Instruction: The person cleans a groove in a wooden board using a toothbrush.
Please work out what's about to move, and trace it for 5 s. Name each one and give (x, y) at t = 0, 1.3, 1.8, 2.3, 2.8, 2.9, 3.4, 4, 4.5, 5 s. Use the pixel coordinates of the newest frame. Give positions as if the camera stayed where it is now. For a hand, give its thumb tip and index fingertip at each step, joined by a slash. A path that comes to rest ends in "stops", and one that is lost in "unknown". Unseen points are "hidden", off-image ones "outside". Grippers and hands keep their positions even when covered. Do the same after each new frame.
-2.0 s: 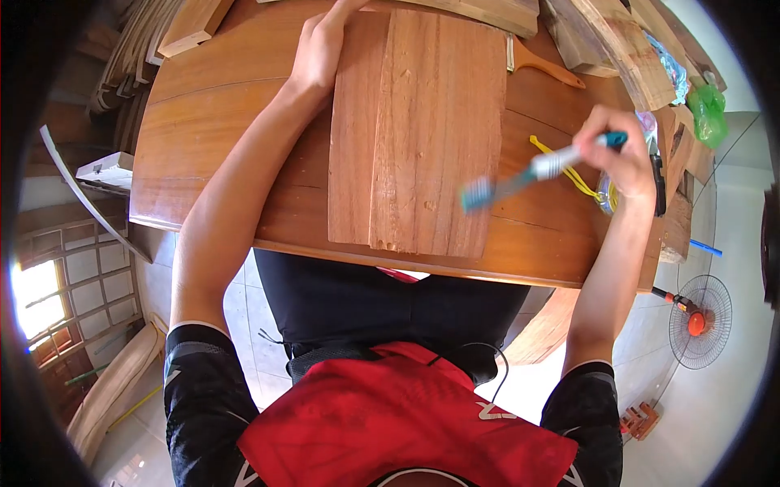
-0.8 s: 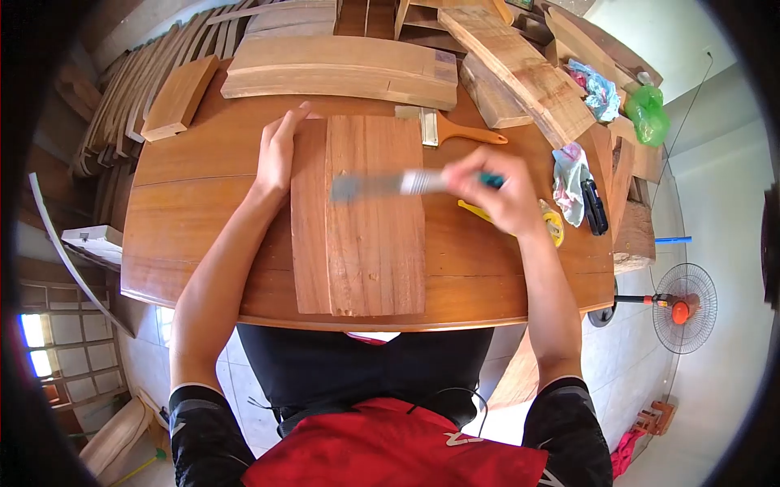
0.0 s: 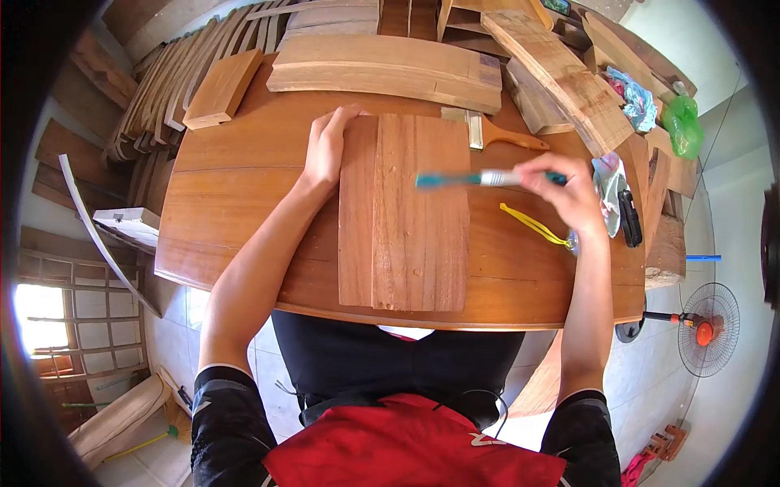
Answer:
teal and white toothbrush: (491, 178) (509, 194) (515, 199) (518, 184) (501, 194) (508, 169) (504, 172) (484, 159) (452, 190) (452, 179)
right hand: (521, 179)/(516, 169) (538, 188)/(531, 177) (546, 182)/(540, 175) (542, 180)/(534, 174) (530, 197)/(528, 191) (536, 183)/(532, 177) (532, 184)/(532, 179) (516, 170)/(514, 163) (491, 194)/(481, 178) (486, 194)/(477, 172)

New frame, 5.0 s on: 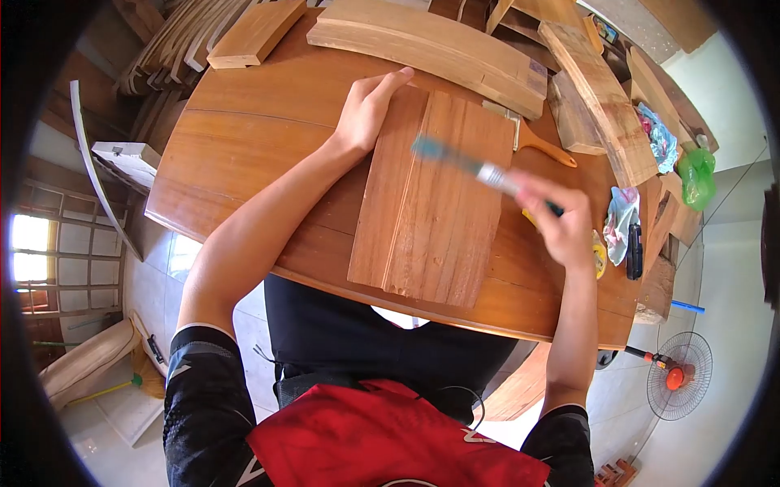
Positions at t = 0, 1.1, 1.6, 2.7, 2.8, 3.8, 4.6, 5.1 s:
teal and white toothbrush: (489, 174) (490, 174) (479, 179) (477, 222) (499, 166) (496, 166) (471, 231) (489, 241)
right hand: (520, 197)/(515, 173) (522, 191)/(515, 170) (516, 199)/(507, 180) (518, 223)/(508, 207) (529, 187)/(525, 168) (528, 191)/(522, 172) (505, 234)/(499, 221) (524, 231)/(515, 221)

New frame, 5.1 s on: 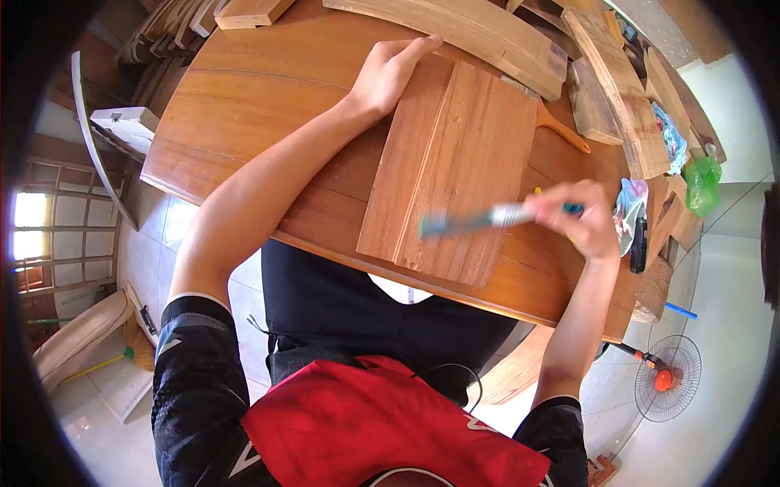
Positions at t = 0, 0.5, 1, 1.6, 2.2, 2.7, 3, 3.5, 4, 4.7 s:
teal and white toothbrush: (503, 215) (498, 241) (490, 231) (507, 209) (498, 239) (525, 188) (527, 230) (560, 137) (534, 178) (566, 145)
right hand: (539, 209)/(530, 197) (536, 234)/(527, 225) (528, 226)/(519, 215) (540, 210)/(540, 200) (536, 227)/(529, 218) (559, 192)/(555, 183) (558, 224)/(553, 212) (577, 170)/(575, 162) (568, 184)/(563, 177) (590, 170)/(585, 165)

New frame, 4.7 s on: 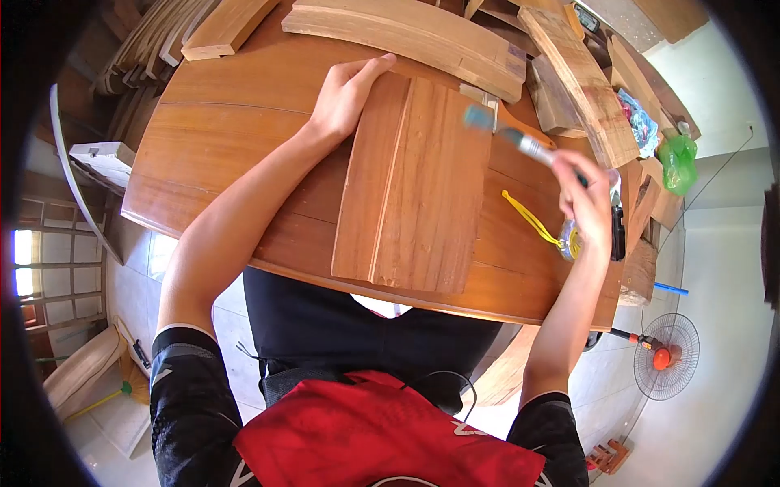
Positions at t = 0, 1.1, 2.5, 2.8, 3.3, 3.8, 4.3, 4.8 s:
teal and white toothbrush: (528, 145) (508, 223) (435, 210) (441, 184) (444, 187) (452, 190) (455, 181) (459, 181)
right hand: (554, 167)/(549, 163) (534, 211)/(529, 205) (473, 209)/(468, 200) (477, 193)/(478, 183) (479, 202)/(482, 185) (486, 201)/(485, 184) (491, 199)/(490, 181) (493, 193)/(494, 183)

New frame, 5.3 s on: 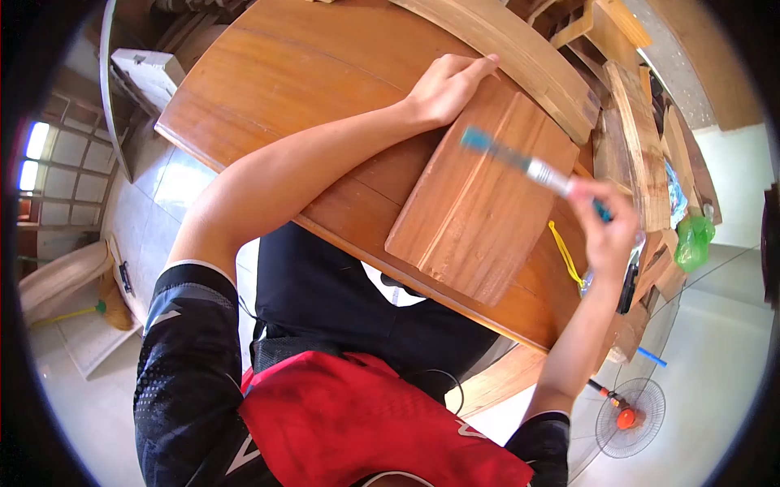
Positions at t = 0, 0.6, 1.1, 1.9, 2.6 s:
teal and white toothbrush: (539, 172) (556, 109) (551, 116) (538, 166) (547, 148)
left hand: (493, 58)/(486, 86) (485, 49)/(487, 88) (482, 48)/(484, 88) stops
right hand: (572, 193)/(574, 185) (588, 122)/(581, 110) (582, 124)/(574, 113) (574, 168)/(568, 159) (584, 155)/(578, 146)

